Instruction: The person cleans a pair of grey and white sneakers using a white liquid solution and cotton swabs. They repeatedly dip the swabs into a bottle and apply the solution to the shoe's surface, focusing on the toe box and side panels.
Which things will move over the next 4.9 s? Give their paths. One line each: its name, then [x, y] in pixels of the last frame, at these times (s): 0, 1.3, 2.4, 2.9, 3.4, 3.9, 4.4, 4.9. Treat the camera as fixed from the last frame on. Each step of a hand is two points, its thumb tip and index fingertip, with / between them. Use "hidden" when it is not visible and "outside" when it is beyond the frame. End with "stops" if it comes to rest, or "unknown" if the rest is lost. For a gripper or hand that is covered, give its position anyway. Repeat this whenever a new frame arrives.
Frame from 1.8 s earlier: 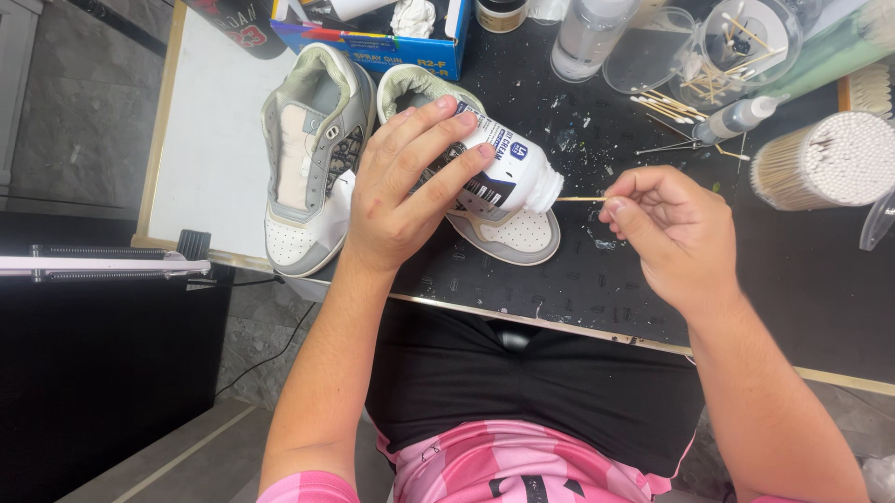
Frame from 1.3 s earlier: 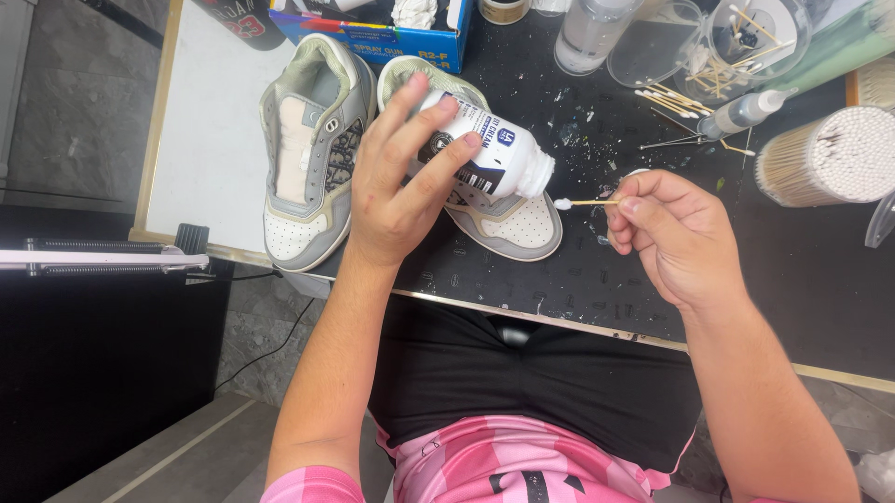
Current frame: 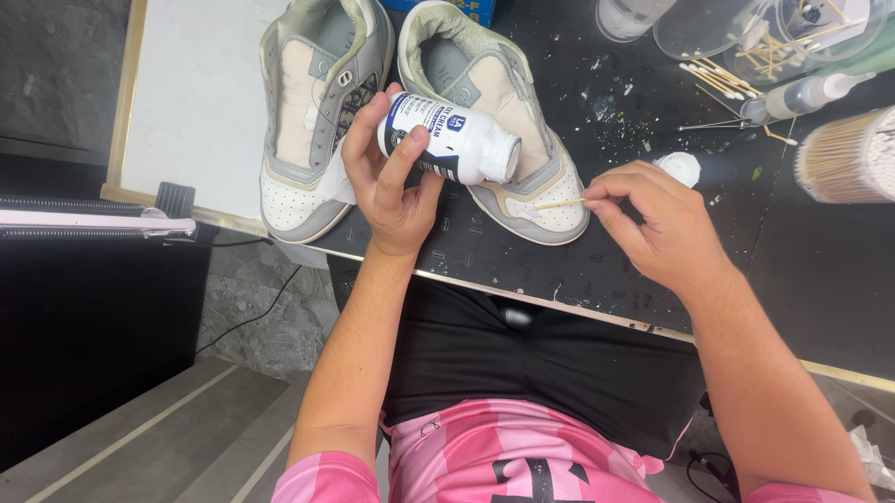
wooden cotton swab: [565, 204] [572, 209] [565, 210] [591, 210] [592, 210] [568, 205] [590, 205] [578, 210]
left hand: [440, 151]/[425, 135] [439, 156]/[434, 138] [437, 154]/[436, 139] [440, 154]/[440, 138] stops
right hand: [591, 207]/[596, 195] [613, 203]/[597, 196] [606, 202]/[590, 196] [631, 202]/[619, 196] [623, 200]/[622, 194] [597, 197]/[597, 189] [621, 192]/[618, 188] [610, 201]/[607, 195]

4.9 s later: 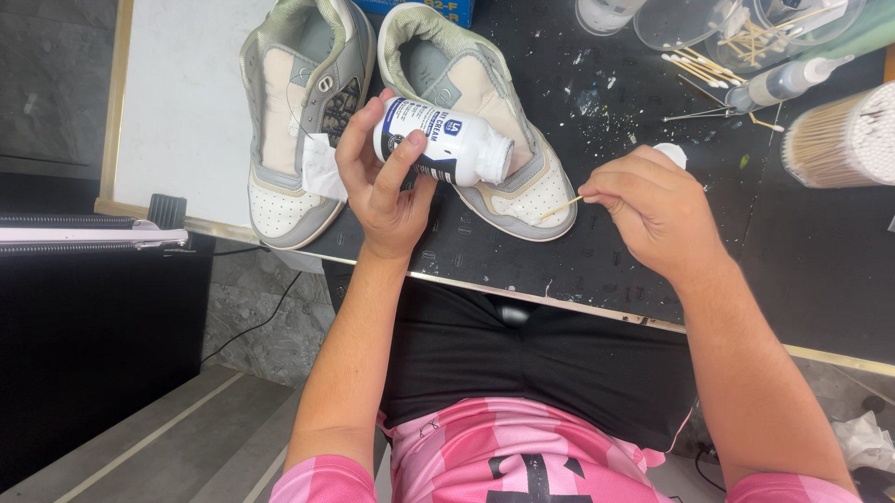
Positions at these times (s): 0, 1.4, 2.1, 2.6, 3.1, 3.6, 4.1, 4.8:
wooden cotton swab: [565, 205] [567, 205] [551, 207] [540, 204] [529, 198] [544, 209] [562, 205] [591, 176]
left hand: [429, 155]/[424, 139] [433, 156]/[421, 138] [433, 155]/[418, 139] [437, 155]/[418, 139] [438, 156]/[421, 138] [433, 155]/[420, 138] [439, 155]/[421, 137] [439, 151]/[437, 125]
right hand: [597, 195]/[593, 190] [592, 204]/[600, 196] [577, 206]/[576, 196] [566, 203]/[566, 192] [555, 199]/[558, 189] [571, 208]/[577, 196] [587, 205]/[595, 195] [629, 182]/[650, 181]

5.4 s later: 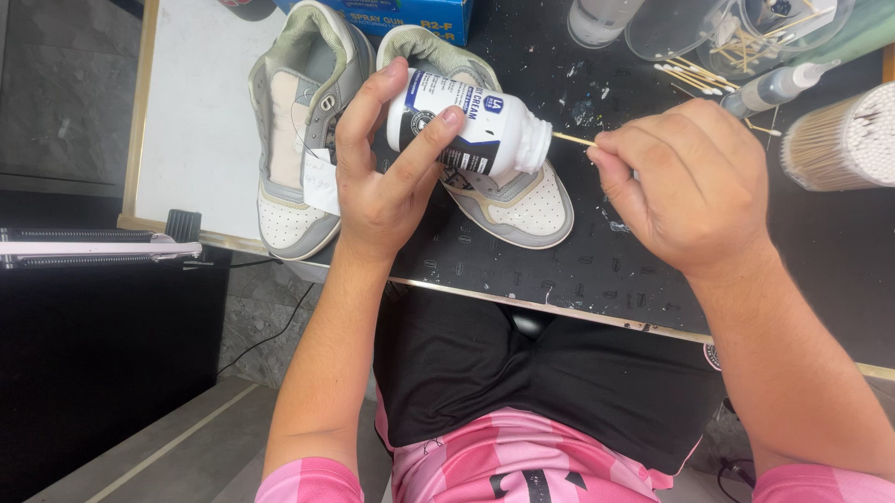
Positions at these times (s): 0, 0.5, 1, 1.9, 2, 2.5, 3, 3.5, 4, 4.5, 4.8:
white cream bottle with blue label: [467, 126] [477, 119] [484, 119] [462, 128] [462, 130] [426, 166] [430, 160] [434, 161] [438, 162] stops
wooden cotton swab: [568, 137] [569, 143] [571, 152] [574, 165] [581, 166] [587, 198] [577, 209] [579, 206] [573, 206] [578, 204] [581, 199]
left hand: [446, 135]/[461, 116] [462, 124]/[476, 117] [470, 133]/[485, 119] [435, 133]/[448, 120] [440, 135]/[446, 124] [418, 172]/[396, 164] [436, 164]/[399, 154] [444, 162]/[403, 155] [443, 164]/[411, 155] [441, 164]/[411, 157] [450, 166]/[418, 157]
right hand: [591, 144]/[607, 139] [572, 152]/[592, 142] [572, 155]/[591, 146] [606, 162]/[607, 161] [612, 166]/[612, 165] [613, 210]/[623, 205] [599, 216]/[609, 209] [600, 216]/[606, 211] [597, 214]/[595, 213] [606, 211]/[600, 214] [613, 208]/[619, 204]

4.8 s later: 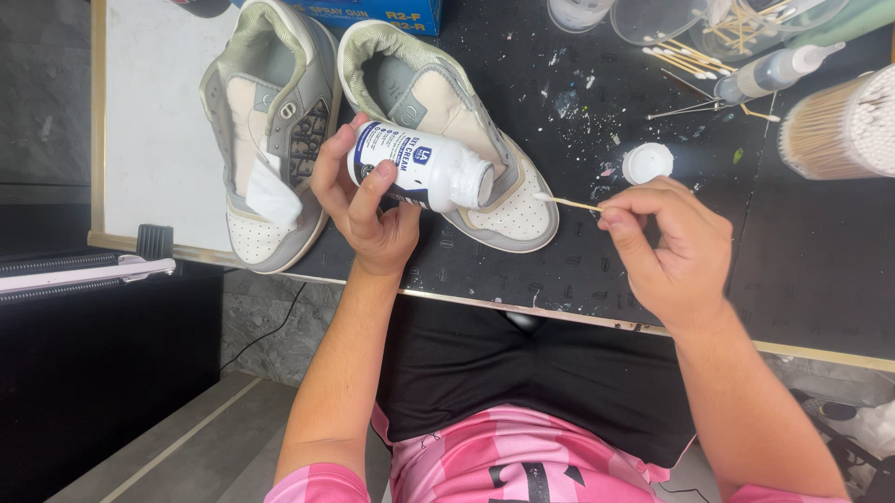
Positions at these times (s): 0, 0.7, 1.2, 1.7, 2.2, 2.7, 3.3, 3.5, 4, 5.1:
wooden cotton swab: [571, 203] [516, 191] [516, 209] [521, 213] [572, 197] [564, 200] [565, 207] [568, 196] [564, 212] [570, 211]
left hand: [429, 169]/[389, 168] [427, 168]/[393, 185] [429, 170]/[391, 194] [430, 173]/[389, 193] [439, 186]/[380, 179] [439, 185]/[385, 183] stops
right hand: [604, 212]/[611, 208] [543, 198]/[553, 188] [549, 211]/[555, 203] [562, 204]/[553, 212] [602, 207]/[599, 198] [593, 205]/[595, 197] [595, 213]/[593, 205] [598, 206]/[596, 199] [596, 213]/[593, 208] [603, 213]/[599, 210]

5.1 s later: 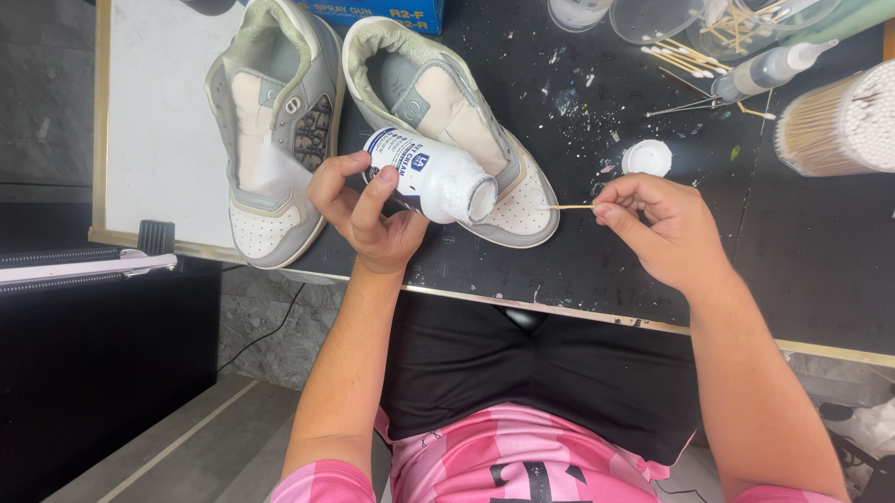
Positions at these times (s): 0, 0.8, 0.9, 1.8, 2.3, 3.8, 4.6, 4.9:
white cream bottle with blue label: [429, 176] [385, 171] [374, 167] [582, 95] [605, 85] stops
wooden cotton swab: [571, 207] [588, 190] [587, 182] [731, 188] [697, 252] [712, 229] [665, 237] [661, 236]
grey and white sneaker: [450, 133] [450, 133] [450, 133] [450, 133] [450, 133] [450, 133] [460, 140] [438, 148]
left hand: [444, 182]/[390, 177] [423, 182]/[337, 152] [423, 183]/[328, 143] [594, 137]/outside [603, 136]/outside [393, 288]/[389, 224] [461, 68]/outside [401, 104]/[319, 20]
right hand: [604, 209]/[600, 205] [615, 195]/[609, 190] [609, 188]/[603, 185] [744, 200]/[730, 202] [726, 259]/[716, 256] [729, 233]/[713, 239] [688, 241]/[688, 240] [685, 240]/[684, 241]

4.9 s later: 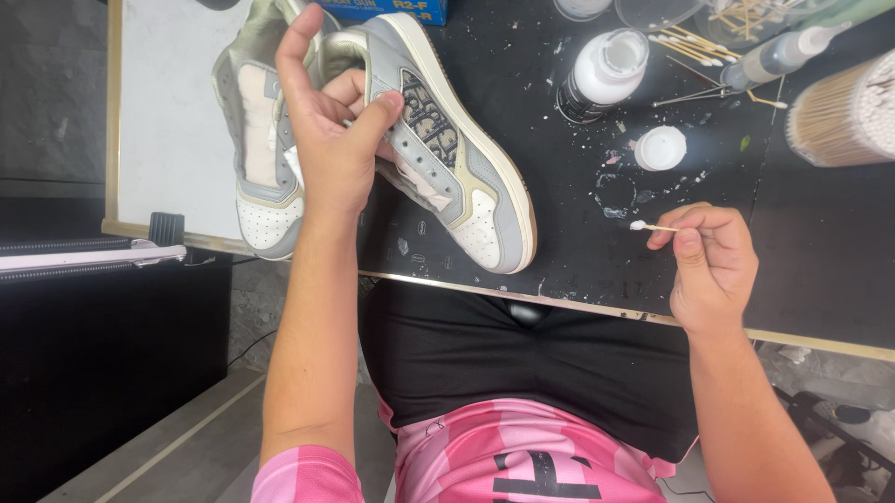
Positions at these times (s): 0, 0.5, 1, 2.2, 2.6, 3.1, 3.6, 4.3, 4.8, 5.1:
wooden cotton swab: [659, 228] [721, 206] [685, 216] [596, 215] [577, 198] [568, 192] [578, 185] [630, 187] [658, 189] [672, 185]
grey and white sneaker: [434, 140] [444, 134] [436, 137] [460, 138] [462, 130] [464, 130] [463, 129] [469, 128] [456, 161] [429, 174]
left hand: [393, 94]/[312, 12] [401, 87]/[331, 16] [388, 96]/[321, 26] [453, 72]/outside [466, 67]/[427, 3] [469, 66]/[426, 3] [469, 67]/[428, 1] [468, 95]/[443, 14] [452, 71]/[417, 3] [420, 88]/[354, 42]
right hand: [682, 232]/[681, 233] [706, 219]/[689, 218] [688, 217]/[676, 219] [628, 218]/[633, 211] [607, 199]/[614, 198] [595, 192]/[604, 192] [610, 187]/[614, 188] [657, 193]/[660, 192] [681, 197]/[683, 196] [690, 196]/[690, 196]

